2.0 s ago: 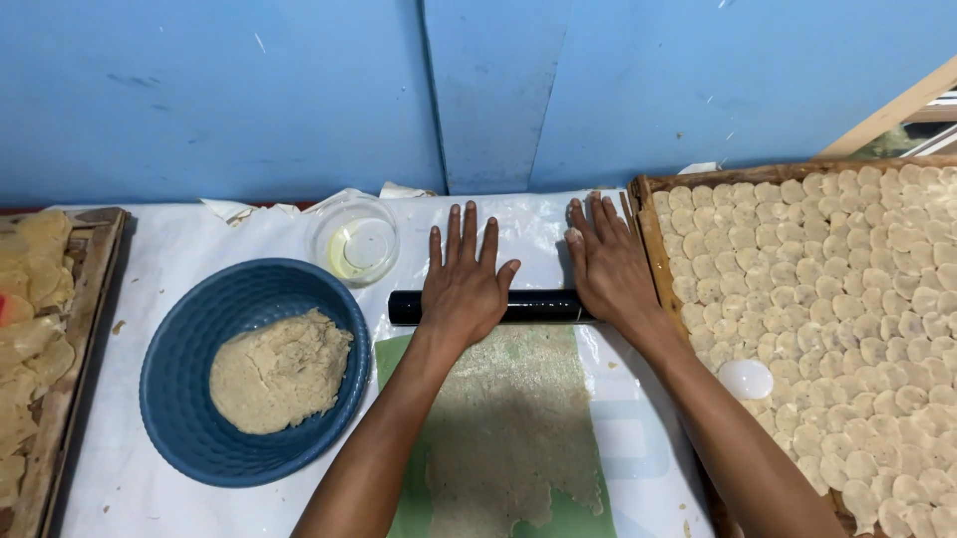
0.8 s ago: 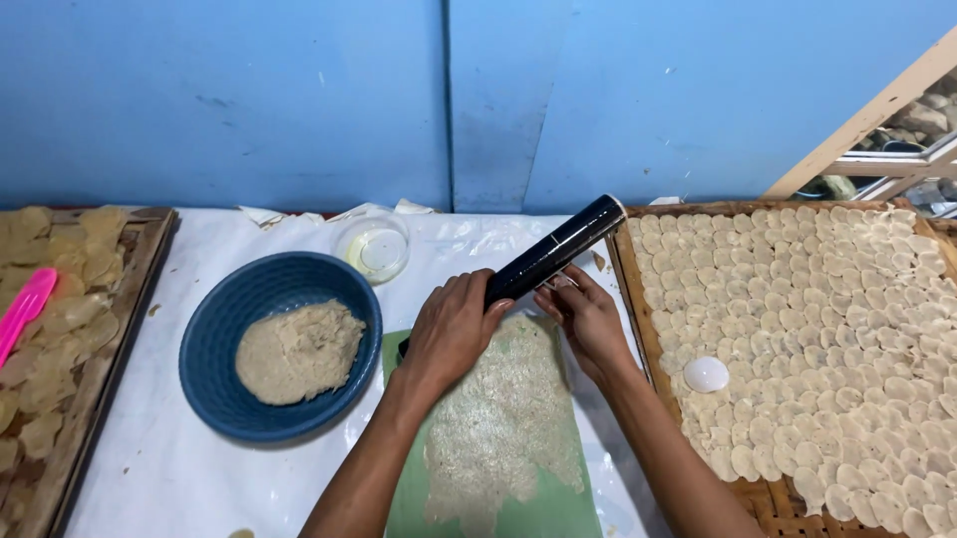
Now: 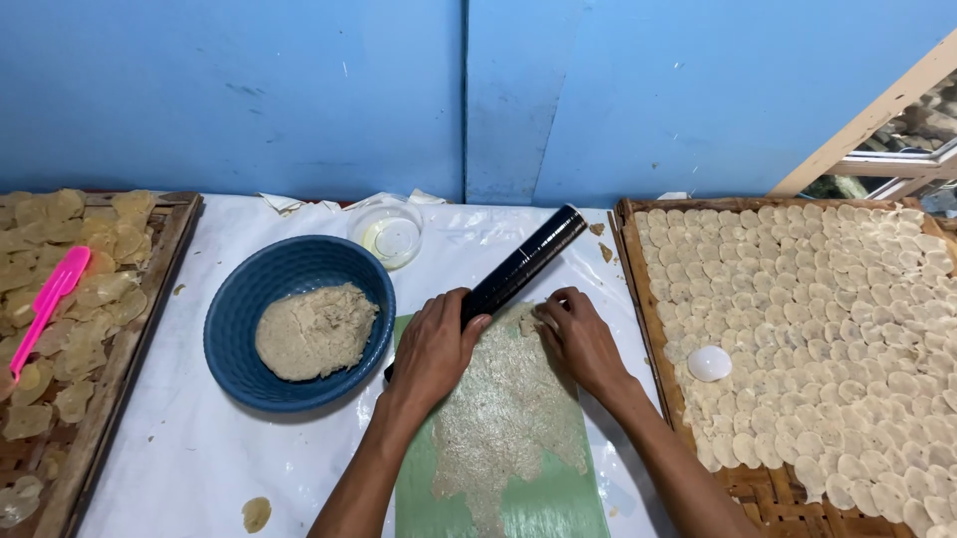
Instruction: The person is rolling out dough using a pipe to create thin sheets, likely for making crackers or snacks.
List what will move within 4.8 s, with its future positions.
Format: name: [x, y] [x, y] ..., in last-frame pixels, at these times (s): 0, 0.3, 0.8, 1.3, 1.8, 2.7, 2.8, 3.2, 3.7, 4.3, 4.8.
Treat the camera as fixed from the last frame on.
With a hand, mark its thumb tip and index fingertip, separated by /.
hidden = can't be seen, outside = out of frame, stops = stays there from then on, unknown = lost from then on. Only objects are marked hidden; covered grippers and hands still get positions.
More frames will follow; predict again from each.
black rolling pipe: [486, 296] [504, 317] [512, 326] [507, 310] [506, 307] [510, 337] [511, 325] [511, 307] [514, 323] [517, 356] [533, 407]
left hand: [483, 320]/[466, 297] [501, 339]/[488, 302] [508, 347]/[512, 306] [520, 286]/[494, 258] [514, 279]/[500, 250] [518, 355]/[492, 307] [523, 323]/[495, 283] [508, 323]/[493, 283] [499, 349]/[492, 308] [510, 356]/[476, 320] [506, 436]/[499, 393]
right hand: [544, 329]/[539, 312] [582, 333]/[569, 319] [559, 318]/[560, 278] [554, 279]/[556, 250] [555, 269]/[556, 245] [557, 341]/[565, 296] [554, 306]/[556, 272] [564, 256]/[571, 229] [541, 258]/[552, 222] [534, 332]/[539, 287] [594, 416]/[601, 352]

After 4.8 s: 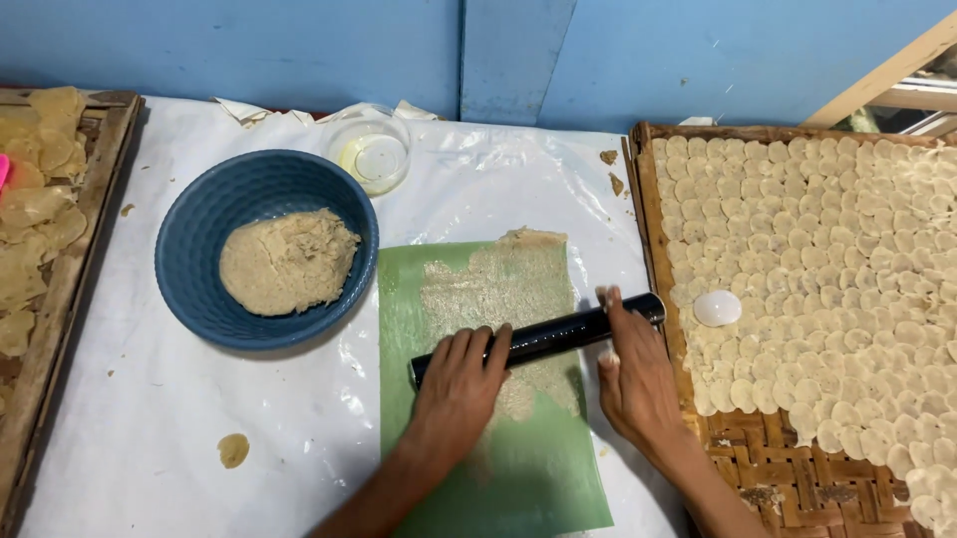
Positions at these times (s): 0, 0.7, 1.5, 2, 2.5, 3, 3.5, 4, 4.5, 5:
black rolling pipe: [537, 341] [528, 313] [539, 362] [516, 316] [532, 367] [509, 339] [517, 360] [528, 424] [520, 369] [525, 387]
left hand: [506, 367]/[501, 324] [490, 296]/[460, 261] [487, 384]/[497, 353] [507, 299]/[477, 252] [525, 407]/[516, 350] [488, 353]/[496, 319] [509, 355]/[478, 308] [509, 482]/[502, 433] [489, 392]/[489, 352] [509, 384]/[480, 329]
right hand: [603, 353]/[616, 287] [510, 269]/[524, 216] [617, 314]/[617, 244] [522, 265]/[539, 214] [580, 388]/[582, 332] [570, 262]/[578, 220] [562, 345]/[570, 294] [631, 481]/[631, 424] [558, 305]/[569, 260] [548, 362]/[559, 307]

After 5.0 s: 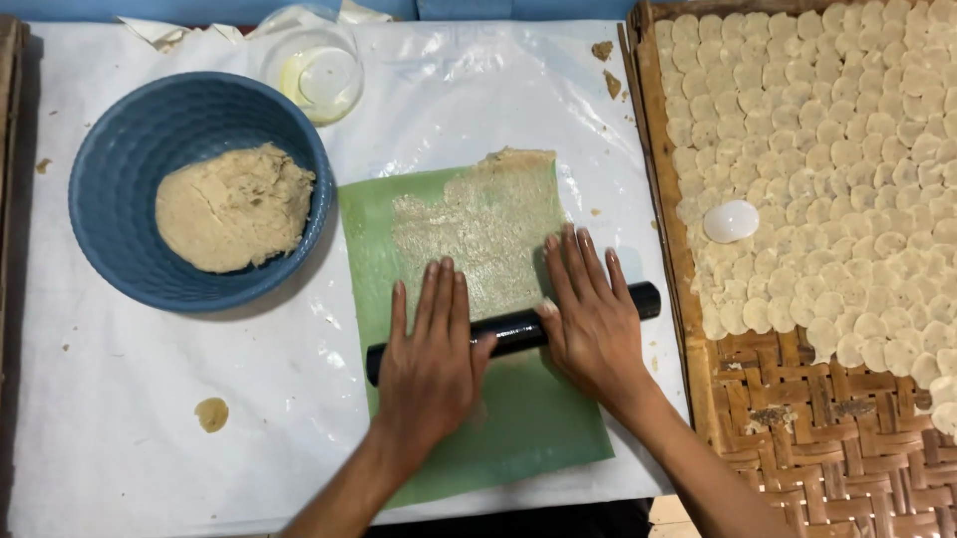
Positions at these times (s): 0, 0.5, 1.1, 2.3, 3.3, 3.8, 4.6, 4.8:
black rolling pipe: [514, 332] [538, 417] [520, 389] [491, 288] [566, 380] [421, 320] [356, 311] [350, 313]
small dough scrap: hidden [579, 264] [579, 264] [579, 264] [579, 264] [579, 264] [577, 240] [598, 238]
left hand: [496, 331]/[460, 273] [527, 491]/[511, 444] [495, 416]/[496, 368] [494, 307]/[480, 254] [553, 446]/[533, 381] [444, 408]/[402, 354] [396, 392]/[359, 350] [391, 396]/[354, 353]
right hand: [539, 302]/[548, 240] [626, 485]/[626, 413] [611, 391]/[620, 329] [671, 275]/[656, 203] [621, 372]/[605, 318] [619, 290]/[586, 245] [607, 268]/[580, 226] [607, 251]/[601, 224]

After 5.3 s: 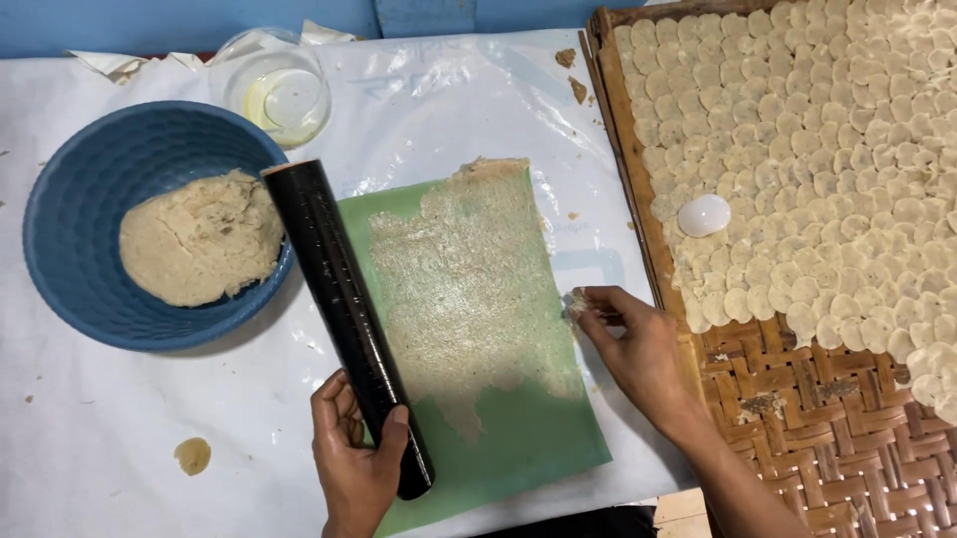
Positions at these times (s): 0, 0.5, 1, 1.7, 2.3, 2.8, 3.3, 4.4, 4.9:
black rolling pipe: [351, 330] [377, 326] [468, 305] [483, 295] [494, 330] [479, 320] [486, 321] [494, 347] [563, 400]
small dough scrap: [574, 302] [551, 292] [541, 288] hidden hidden hidden hidden hidden hidden
left hand: [400, 417]/[355, 374] [417, 415]/[370, 365] [438, 360]/[434, 305] [476, 319]/[451, 253] [494, 396]/[474, 330] [470, 343]/[457, 301] [500, 359]/[456, 299] [509, 373]/[453, 319] [536, 440]/[535, 384]
right hand: [582, 319]/[586, 298] [557, 301]/[554, 276] [568, 324]/[555, 272] [539, 231]/[545, 179] [565, 310]/[579, 241] [532, 257]/[537, 191] [532, 275]/[536, 204] [504, 298]/[501, 232] [697, 419]/[664, 345]

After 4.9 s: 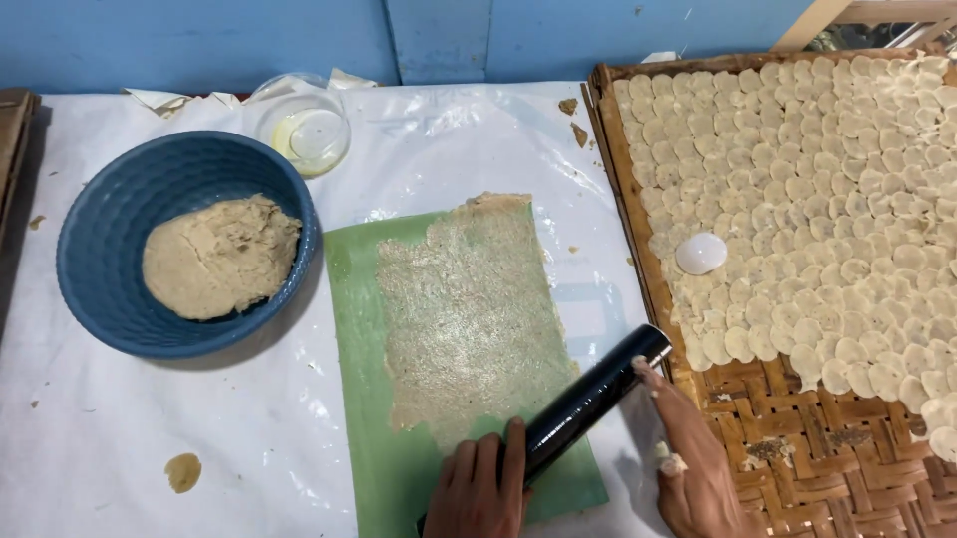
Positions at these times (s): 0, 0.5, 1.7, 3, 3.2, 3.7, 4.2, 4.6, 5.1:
black rolling pipe: [546, 438] [330, 350] [317, 368] [384, 321] [429, 270] [440, 224] [434, 191] [432, 180] [426, 163]
left hand: [522, 485]/[519, 421] [352, 425]/[318, 375] [332, 441]/[312, 394] [385, 404]/[375, 337] [393, 319]/[394, 265] [460, 250]/[432, 195] [448, 175]/[419, 143] [446, 180]/[421, 162] [426, 136]/[401, 153]
right hand: [674, 453]/[643, 379] [610, 403]/[569, 356] [594, 329]/[570, 282] [557, 160]/[555, 147] [585, 128]/[585, 118] [473, 227]/[475, 172] [451, 125]/[470, 89] [521, 76]/[520, 62] [517, 168]/[502, 144]

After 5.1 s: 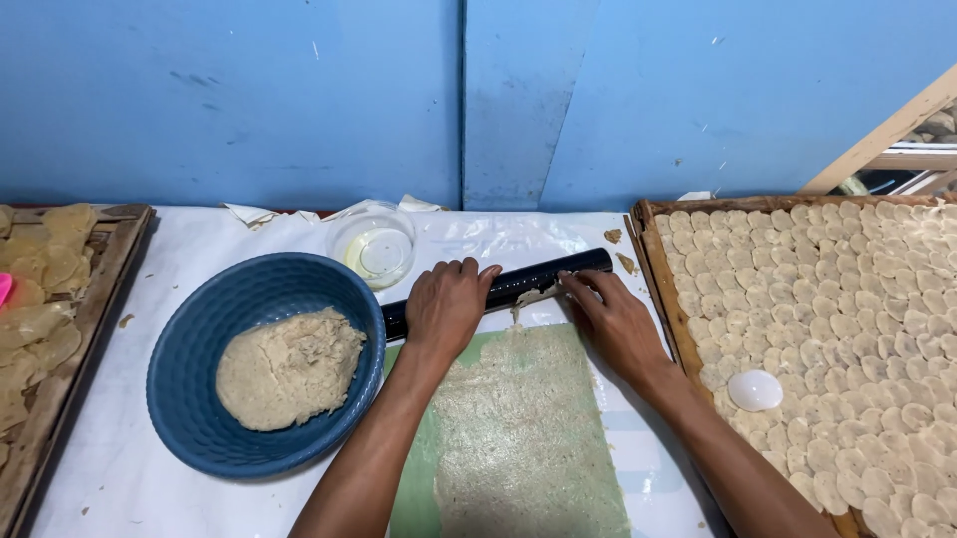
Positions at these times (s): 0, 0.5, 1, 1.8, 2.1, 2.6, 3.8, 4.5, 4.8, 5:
black rolling pipe: [493, 293] [517, 263] [544, 243] [385, 489] [403, 502] [428, 488] [439, 498] [448, 500] [476, 490] [483, 475]
green mat with flattened dough: [501, 442] [501, 442] [501, 442] [501, 442] [493, 490] [561, 496] [592, 506] stops
ragged clump of dough scraps: [534, 296] [565, 249] [573, 251] [595, 340] [619, 350] [651, 371] [506, 476] [507, 480] hidden hidden
left hand: [497, 271]/[471, 282] [521, 283]/[503, 255] [544, 266]/[524, 230] outside/[381, 532] outside/[397, 527] [456, 523]/[442, 496] [466, 534]/[464, 477] [475, 519]/[463, 501] [482, 507]/[478, 463] [486, 492]/[491, 440]
right hand: [575, 299]/[562, 278] [591, 264]/[590, 235] [574, 261]/[594, 248] [608, 346]/[604, 326] [629, 361]/[627, 338] [659, 385]/[658, 361] [524, 498]/[512, 479] [538, 500]/[524, 467] [580, 481]/[579, 441] [542, 458]/[543, 400]

